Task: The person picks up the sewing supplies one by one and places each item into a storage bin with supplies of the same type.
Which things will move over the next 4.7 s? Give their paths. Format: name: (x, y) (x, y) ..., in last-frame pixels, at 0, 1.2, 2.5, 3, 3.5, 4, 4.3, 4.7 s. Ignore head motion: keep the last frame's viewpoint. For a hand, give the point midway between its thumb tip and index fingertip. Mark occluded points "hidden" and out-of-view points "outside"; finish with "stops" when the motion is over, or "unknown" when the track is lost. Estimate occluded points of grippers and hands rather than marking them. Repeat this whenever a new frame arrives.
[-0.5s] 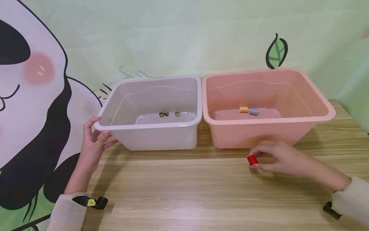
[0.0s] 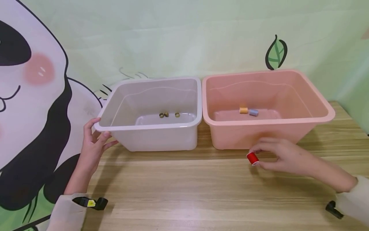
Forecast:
red thread spool: (253, 158) (250, 154) (255, 135) (256, 129) (259, 122) (260, 112) (260, 105) (263, 97)
right hand: (245, 157) (243, 152) (249, 136) (252, 131) (253, 125) (254, 117) (254, 111) (256, 102)

